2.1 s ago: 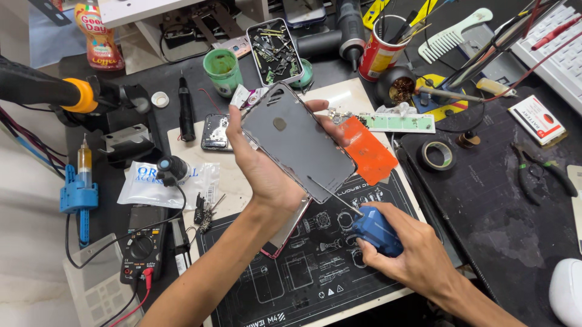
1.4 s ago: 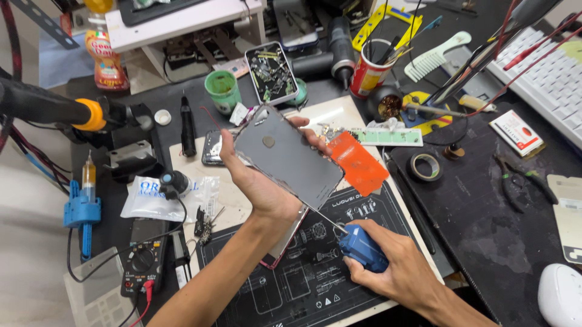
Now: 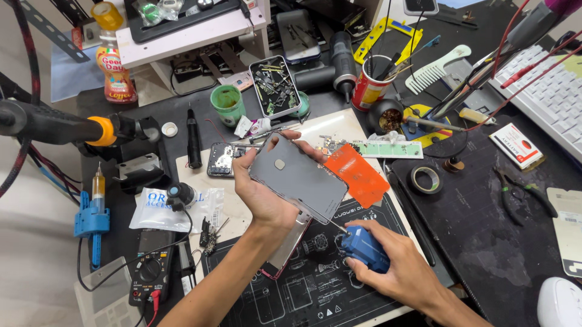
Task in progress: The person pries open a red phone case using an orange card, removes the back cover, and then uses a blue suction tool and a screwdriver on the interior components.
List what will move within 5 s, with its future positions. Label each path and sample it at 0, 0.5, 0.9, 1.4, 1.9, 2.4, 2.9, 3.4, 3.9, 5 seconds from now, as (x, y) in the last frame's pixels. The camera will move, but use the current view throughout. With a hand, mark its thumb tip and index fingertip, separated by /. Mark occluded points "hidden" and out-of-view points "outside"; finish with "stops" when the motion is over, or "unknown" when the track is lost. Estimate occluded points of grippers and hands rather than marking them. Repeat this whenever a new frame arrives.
grey phone back cover: (297, 178) (299, 177) (300, 180) (301, 181) (306, 182) (310, 185) (315, 188) (311, 188) (318, 192) (375, 167)
blue rotary tool with metal shaft: (366, 249) (367, 245) (369, 245) (371, 243) (367, 250) (369, 248) (364, 252) (363, 255) (362, 260) (425, 213)
left hand: (252, 149)/(292, 138) (254, 153)/(288, 138) (255, 155)/(290, 142) (255, 156)/(292, 145) (259, 158)/(298, 147) (263, 163)/(302, 152) (271, 167)/(310, 155) (268, 168)/(306, 155) (284, 176)/(317, 165) (343, 172)/(346, 165)
right hand: (351, 264)/(347, 224) (353, 261)/(351, 221) (355, 263)/(351, 222) (357, 259)/(356, 220) (354, 267)/(351, 230) (354, 264)/(353, 226) (350, 269)/(348, 231) (349, 272)/(348, 235) (348, 278)/(344, 241) (428, 198)/(409, 173)

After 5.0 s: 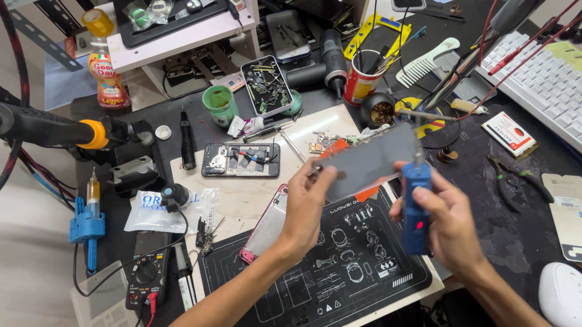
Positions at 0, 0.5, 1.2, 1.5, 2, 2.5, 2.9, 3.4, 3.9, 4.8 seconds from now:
grey phone back cover: (366, 163) (352, 184) (287, 149) (292, 153) (293, 156) (292, 158) (288, 157) (289, 157) (286, 155) (280, 153)
blue rotary tool with metal shaft: (416, 207) (410, 211) (383, 220) (380, 223) (379, 224) stops
left hand: (334, 170)/(337, 163) (354, 198)/(370, 177) (275, 132)/(317, 136) (290, 137)/(319, 147) (290, 138)/(321, 149) (288, 138)/(320, 148) (278, 134)/(315, 144) (281, 135)/(315, 145) (276, 133)/(313, 143) (269, 132)/(306, 141)
right hand: (418, 192)/(400, 168) (402, 206)/(387, 177) (366, 237)/(370, 196) (364, 238)/(368, 200) (364, 242)/(367, 203) stops

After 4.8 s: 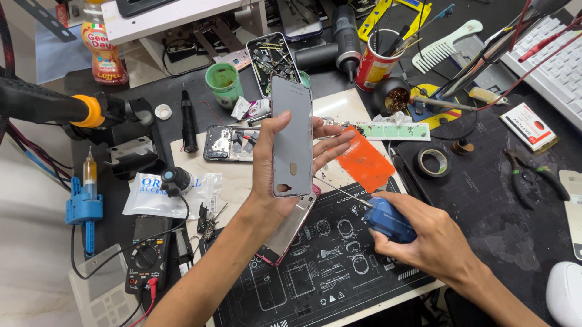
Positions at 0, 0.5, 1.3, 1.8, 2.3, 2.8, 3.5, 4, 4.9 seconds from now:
grey phone back cover: (292, 137) (294, 140) (295, 142) (296, 141) (295, 141) (295, 141) (287, 140) (276, 128) (292, 132)
blue rotary tool with metal shaft: (390, 220) (392, 221) (388, 222) (386, 225) (386, 226) (387, 226) (382, 231) (390, 221) (391, 217)
left hand: (281, 113)/(319, 125) (284, 112)/(319, 134) (286, 114)/(321, 137) (292, 116)/(324, 135) (292, 117)/(323, 135) (291, 116)/(322, 133) (278, 115)/(315, 128) (261, 116)/(309, 92) (288, 116)/(327, 105)
right hand: (373, 238)/(377, 195) (375, 238)/(379, 197) (373, 240)/(375, 198) (373, 244)/(373, 198) (372, 244)/(370, 199) (372, 245)/(372, 199) (367, 250)/(366, 205) (372, 236)/(376, 195) (371, 235)/(378, 192)

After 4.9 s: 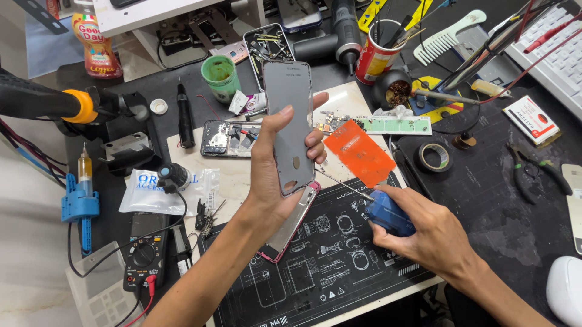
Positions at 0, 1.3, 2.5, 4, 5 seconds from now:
grey phone back cover: (290, 127) (274, 126) stops
blue rotary tool with metal shaft: (391, 213) (388, 218) (380, 229) (379, 230) (384, 227)
left hand: (286, 111)/(326, 99) (264, 120)/(307, 87) (270, 134)/(307, 89) (272, 137)/(309, 89) (276, 146)/(309, 89)
right hand: (371, 232)/(378, 188) (370, 235)/(373, 197) (363, 244)/(362, 204) (363, 246)/(362, 207) (367, 243)/(366, 202)

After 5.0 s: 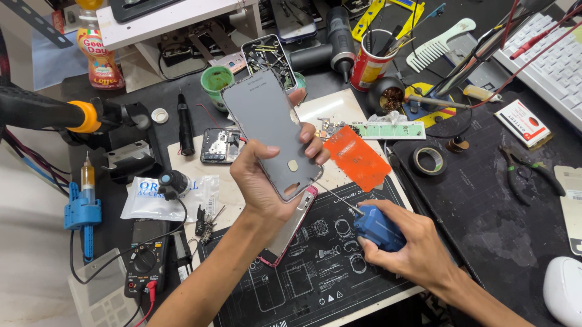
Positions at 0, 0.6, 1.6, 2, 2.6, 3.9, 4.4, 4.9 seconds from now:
grey phone back cover: (272, 134) (301, 142) (308, 145) (308, 144) (310, 146) (313, 146) (321, 149) (321, 150)
left hand: (270, 150)/(302, 95) (296, 136)/(342, 118) (304, 144)/(350, 124) (302, 143)/(349, 123) (307, 146)/(352, 126) (306, 147)/(355, 124) (315, 153)/(362, 135) (313, 154)/(363, 135)
right hand: (363, 244)/(362, 204) (372, 239)/(368, 200) (368, 245)/(363, 203) (372, 241)/(367, 201) stops

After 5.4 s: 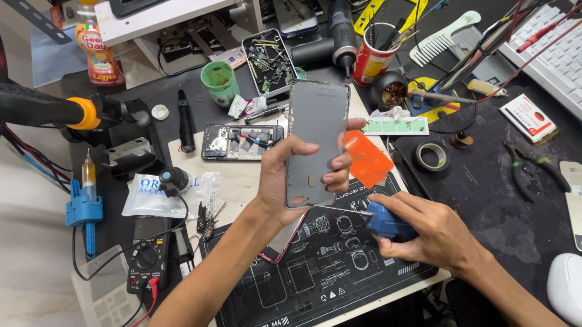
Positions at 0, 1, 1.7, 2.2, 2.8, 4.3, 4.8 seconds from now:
grey phone back cover: (316, 144) (315, 144) (318, 146) (369, 188) (401, 226) stops
blue rotary tool with metal shaft: (392, 223) (393, 224) (395, 222) (418, 226) (414, 230) (414, 214) (422, 217)
left hand: (310, 147)/(361, 125) (312, 153)/(358, 122) (313, 153)/(364, 126) (373, 181)/(378, 168) (356, 164)/(357, 164) (332, 145)/(333, 146) (284, 104)/(292, 113)
right hand: (379, 238)/(373, 197) (381, 238)/(374, 196) (387, 235)/(376, 196) (418, 228)/(385, 195) (400, 221)/(376, 204) (391, 234)/(388, 194) (398, 239)/(399, 198)

